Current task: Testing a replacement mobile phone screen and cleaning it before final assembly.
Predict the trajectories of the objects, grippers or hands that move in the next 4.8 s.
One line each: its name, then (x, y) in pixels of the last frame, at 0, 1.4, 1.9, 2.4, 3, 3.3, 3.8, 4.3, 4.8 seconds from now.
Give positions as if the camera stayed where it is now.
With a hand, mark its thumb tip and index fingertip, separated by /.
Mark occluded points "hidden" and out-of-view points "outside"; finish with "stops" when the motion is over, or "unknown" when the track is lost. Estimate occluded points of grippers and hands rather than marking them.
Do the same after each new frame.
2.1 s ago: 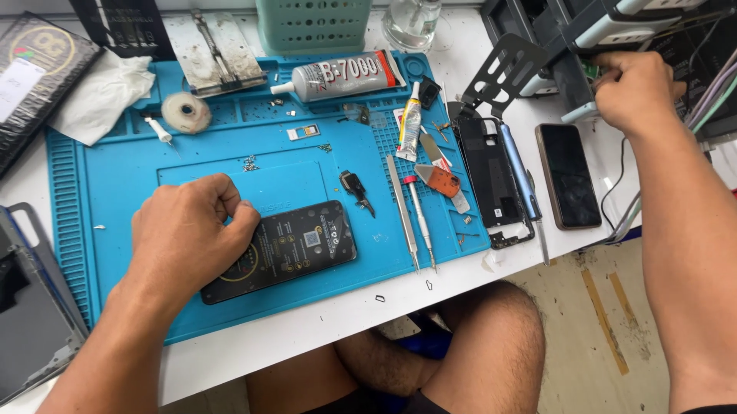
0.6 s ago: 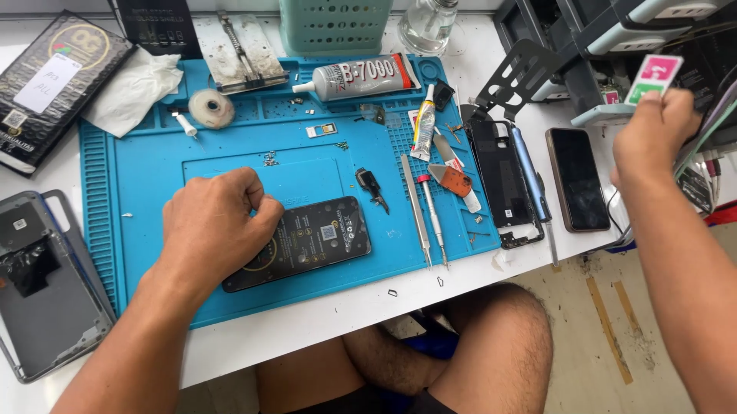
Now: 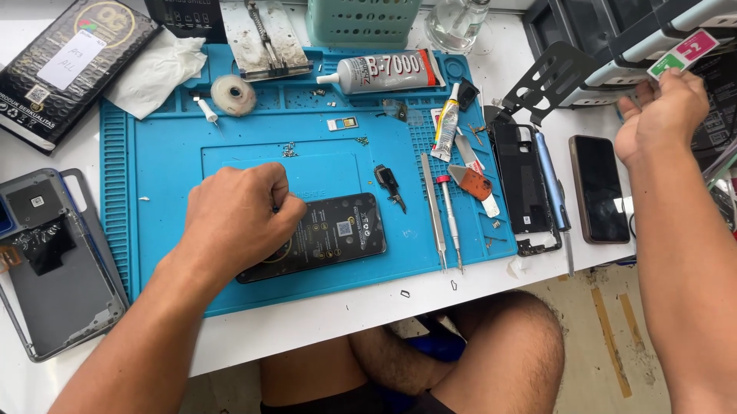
green and pink wipe sachet: (682, 54) (333, 204) (336, 213) (323, 212) (337, 232) (347, 239) (350, 241) (345, 254) (363, 240)
left hand: (287, 201)/(271, 216) (327, 197)/(312, 210) (332, 203)/(312, 221) (317, 206)/(296, 222) (327, 228)/(320, 235) (358, 237)/(352, 212) (362, 241)/(364, 237) (350, 250)/(334, 262) (348, 237)/(335, 260)
right hand: (669, 83)/(670, 70) (220, 378)/(193, 340) unknown

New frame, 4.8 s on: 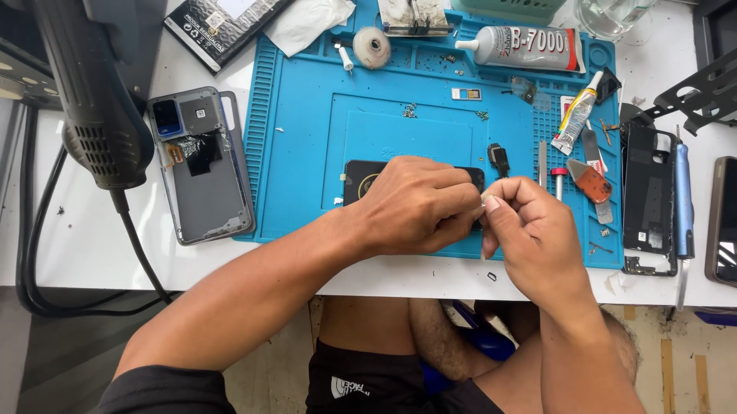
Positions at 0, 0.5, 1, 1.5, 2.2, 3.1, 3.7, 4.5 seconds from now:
green and pink wipe sachet: (478, 207) (479, 195) (481, 197) (460, 177) (464, 169) (461, 193) (472, 200) hidden
left hand: (470, 200)/(452, 219) (475, 194)/(460, 214) (479, 197)/(478, 212) (477, 182)/(474, 165) (470, 158)/(460, 151) (479, 195)/(473, 204) (469, 199)/(448, 211) (469, 177)/(475, 164)
right hand: (496, 197)/(481, 207) (498, 185)/(483, 193) (508, 173)/(495, 182) (521, 178)/(516, 187) (481, 192)/(479, 171) (487, 191)/(477, 199) (478, 196)/(477, 212) (522, 157)/(516, 177)

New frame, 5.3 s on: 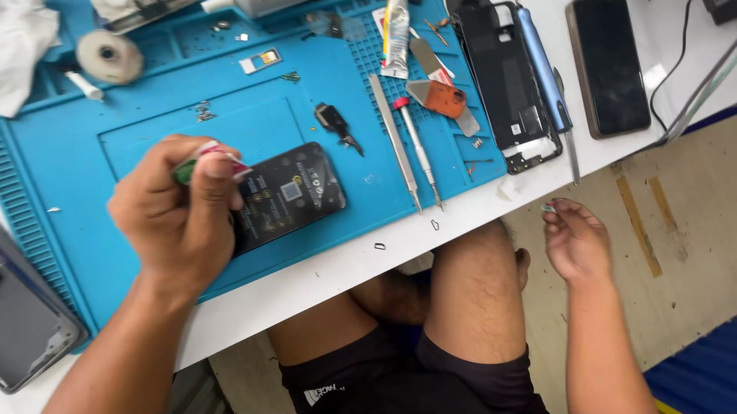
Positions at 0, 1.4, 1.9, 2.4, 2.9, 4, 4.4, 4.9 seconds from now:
green and pink wipe sachet: (211, 166) (210, 173) (210, 191) (91, 194) (77, 198) (103, 183) (157, 201) (206, 198)
torn sachet strip: (548, 208) (493, 221) hidden hidden hidden hidden hidden hidden
left hand: (217, 157)/(222, 156) (245, 169)/(236, 145) (247, 189)/(243, 210) (118, 196)/(76, 232) (115, 204)/(60, 216) (146, 187)/(109, 187) (175, 158)/(179, 184) (225, 161)/(206, 194)
right hand: (556, 209)/(559, 206) (506, 223)/(506, 215) (538, 231)/(543, 228) (497, 232)/(502, 229) (492, 234)/(498, 230) (471, 266)/(479, 263) (286, 195)/(271, 195) (281, 189)/(271, 180)

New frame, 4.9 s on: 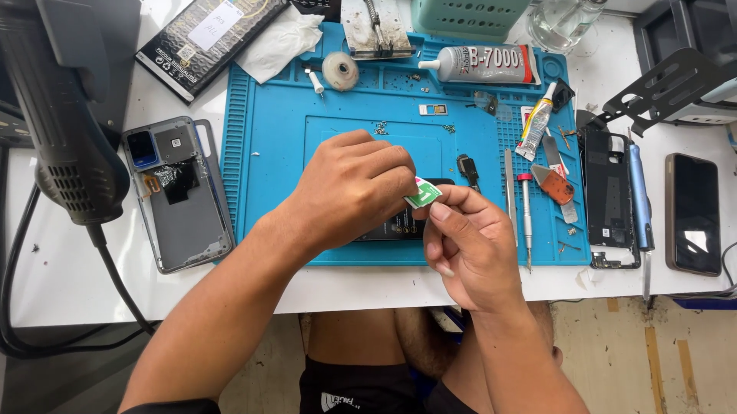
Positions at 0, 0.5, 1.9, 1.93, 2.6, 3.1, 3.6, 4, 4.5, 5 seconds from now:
green and pink wipe sachet: (423, 192) (423, 195) (418, 189) (416, 185) (259, 136) (252, 138) stops
small white cleaning wipe: hidden hidden (429, 214) (430, 214) (433, 225) (432, 231) (436, 233) (435, 227) (448, 231) (412, 225)
left hand: (420, 173)/(398, 190) (415, 171)/(397, 191) (405, 167)/(389, 196) (397, 160)/(387, 185) (278, 157)/(236, 148) (393, 186)/(382, 190) (432, 233)/(427, 233) (426, 229)/(418, 233) (319, 193)/(272, 202) (310, 187)/(287, 207)
right hand: (438, 207)/(425, 198) (432, 207)/(425, 200) (435, 223)/(429, 220) (435, 222)/(429, 218) (439, 226)/(431, 220) (443, 229)/(431, 222) (442, 231)/(431, 227) (438, 233)/(430, 225) (455, 231)/(448, 226) (422, 225)/(414, 219)

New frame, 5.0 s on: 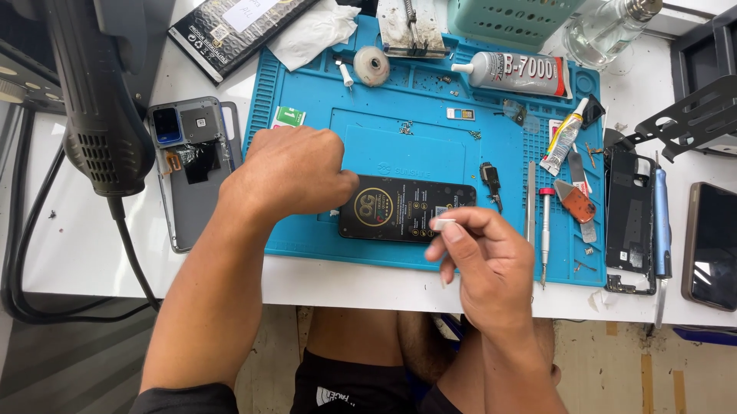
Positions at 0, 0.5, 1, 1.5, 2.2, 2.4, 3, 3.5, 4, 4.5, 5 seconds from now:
small white cleaning wipe: (441, 223) (378, 206) (372, 191) (363, 183) (399, 213) (429, 229) (520, 256) (655, 322) outside (736, 279) (724, 265)
clear printed protective film: (405, 210) (407, 211) (404, 209) (403, 209) (374, 205) (392, 207) (467, 231) (570, 240) (718, 223) (720, 217) (668, 200)
left hand: (339, 176)/(315, 193) (338, 173)/(318, 192) (344, 178)/(322, 197) (334, 172)/(320, 197) (330, 211)/(341, 169) (336, 246)/(343, 178) (330, 247)/(339, 182) (337, 243)/(332, 186) stops
right hand: (453, 224)/(443, 217) (387, 204)/(375, 207) (380, 187)/(367, 192) (369, 179)/(364, 193) (401, 194)/(397, 220) (430, 210)/(427, 235) (533, 242)/(522, 267) (682, 310)/(665, 319) outside outside (732, 262)/(721, 260)

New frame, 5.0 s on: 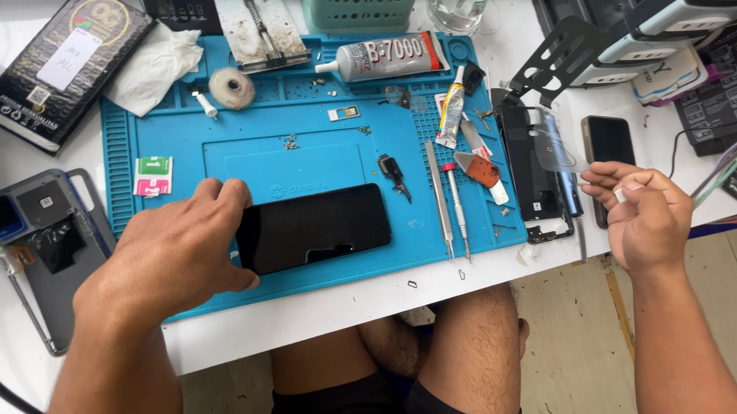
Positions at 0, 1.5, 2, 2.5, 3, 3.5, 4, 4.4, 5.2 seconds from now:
small white cleaning wipe: (621, 194) (420, 271) (275, 255) (292, 260) (283, 260) (283, 262) (270, 271) (360, 250) (324, 263)
clear printed protective film: (558, 147) (538, 156) stops
black replacement phone screen: (313, 229) (328, 230) stops
left hand: (249, 287)/(224, 229) (275, 283)/(250, 235) (270, 292)/(244, 228) (269, 288)/(240, 226) (265, 285)/(234, 229) (266, 285)/(235, 228) (259, 282)/(236, 228) (268, 297)/(235, 238) (270, 301)/(230, 238)
right hand: (627, 189)/(617, 190) (424, 274)/(420, 263) (283, 254)/(281, 247) (334, 289)/(286, 257) (324, 302)/(277, 257) (322, 309)/(278, 258) (316, 318)/(263, 266) (388, 303)/(354, 247) (358, 313)/(321, 257)

